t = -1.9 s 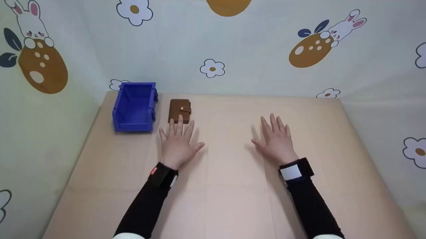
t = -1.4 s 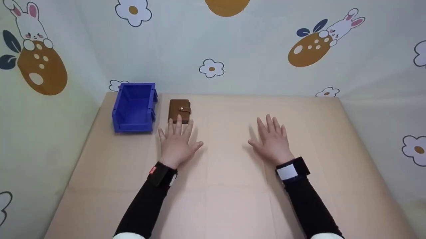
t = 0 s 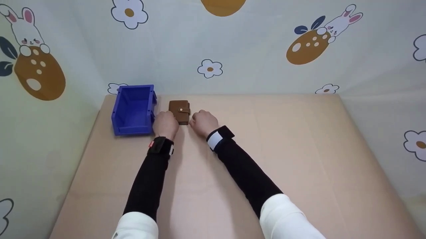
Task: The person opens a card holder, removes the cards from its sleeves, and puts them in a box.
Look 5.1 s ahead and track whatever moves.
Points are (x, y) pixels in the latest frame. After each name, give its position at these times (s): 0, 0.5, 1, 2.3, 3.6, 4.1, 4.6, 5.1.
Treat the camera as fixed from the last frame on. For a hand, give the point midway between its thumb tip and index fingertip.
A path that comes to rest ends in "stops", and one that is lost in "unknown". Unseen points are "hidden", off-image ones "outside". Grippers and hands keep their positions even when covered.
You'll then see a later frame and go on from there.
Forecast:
brown leather card holder: (179, 112) (180, 113) (183, 115) (234, 133) (231, 141) stops
left hand: (170, 121) (170, 121) (173, 123) (223, 143) (219, 151) stops
right hand: (190, 123) (187, 124) (190, 123) (242, 141) (240, 147) (240, 146) (236, 139) (231, 142)

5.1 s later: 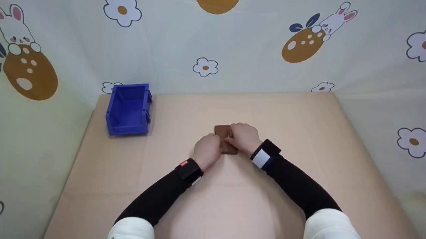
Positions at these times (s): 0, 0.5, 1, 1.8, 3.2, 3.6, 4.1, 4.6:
left hand: (217, 150) (216, 149) (216, 148) (217, 149) (217, 150) (222, 146) (235, 149) (234, 145)
right hand: (227, 140) (228, 137) (230, 138) (235, 133) (245, 140) stops

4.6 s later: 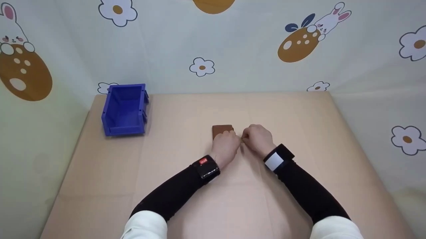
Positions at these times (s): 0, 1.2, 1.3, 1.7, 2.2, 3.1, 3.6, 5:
brown leather card holder: (224, 138) (223, 140) (222, 140) (219, 140) (215, 140) stops
left hand: (231, 145) (209, 139) (206, 139) (196, 141) (188, 145) (187, 147) (187, 147) (198, 140)
right hand: (242, 141) (242, 140) (242, 140) (242, 141) (242, 141) (242, 141) (236, 137) (227, 139)

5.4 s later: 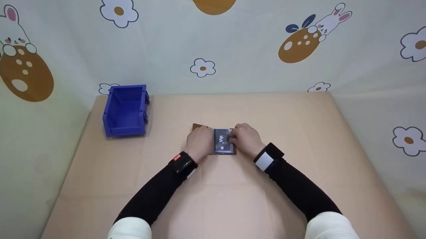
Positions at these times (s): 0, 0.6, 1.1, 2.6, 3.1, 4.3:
black VIP card: (222, 140) (222, 140) (222, 140) (217, 139) (217, 139) (194, 118)
left hand: (207, 139) (210, 144) (210, 145) (204, 144) (206, 145) (182, 123)

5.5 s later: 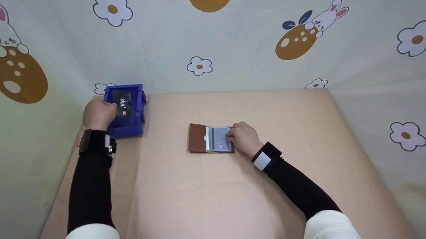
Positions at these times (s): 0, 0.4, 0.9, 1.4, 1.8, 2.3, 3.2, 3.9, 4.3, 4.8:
black VIP card: (122, 104) (124, 107) (129, 107) (129, 118) stops
left hand: (112, 111) (113, 113) (117, 114) (116, 114) (117, 112) (142, 112) (188, 144) (189, 148) stops

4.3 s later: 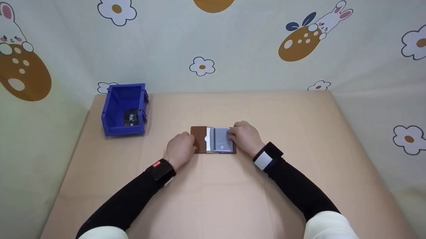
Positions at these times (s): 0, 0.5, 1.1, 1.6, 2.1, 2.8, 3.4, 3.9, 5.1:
left hand: (191, 149) (191, 149) (191, 149) (191, 149) (202, 148) (206, 145) (201, 146) (193, 147) (189, 150)
right hand: (226, 137) (223, 139) (216, 140) stops

